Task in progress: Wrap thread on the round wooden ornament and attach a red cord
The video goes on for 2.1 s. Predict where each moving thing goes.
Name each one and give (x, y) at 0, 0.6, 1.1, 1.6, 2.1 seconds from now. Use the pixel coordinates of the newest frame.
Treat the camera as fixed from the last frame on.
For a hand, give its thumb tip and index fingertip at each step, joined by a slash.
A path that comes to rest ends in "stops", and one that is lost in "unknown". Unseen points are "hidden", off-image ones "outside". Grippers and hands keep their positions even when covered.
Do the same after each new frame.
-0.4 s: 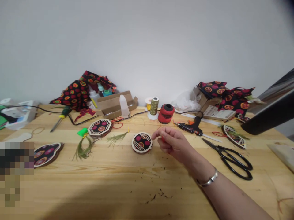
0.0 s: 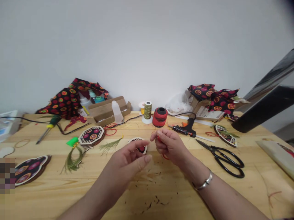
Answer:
left hand: (150, 155)/(148, 145) (138, 155)/(132, 134) (140, 146)/(133, 129) unknown

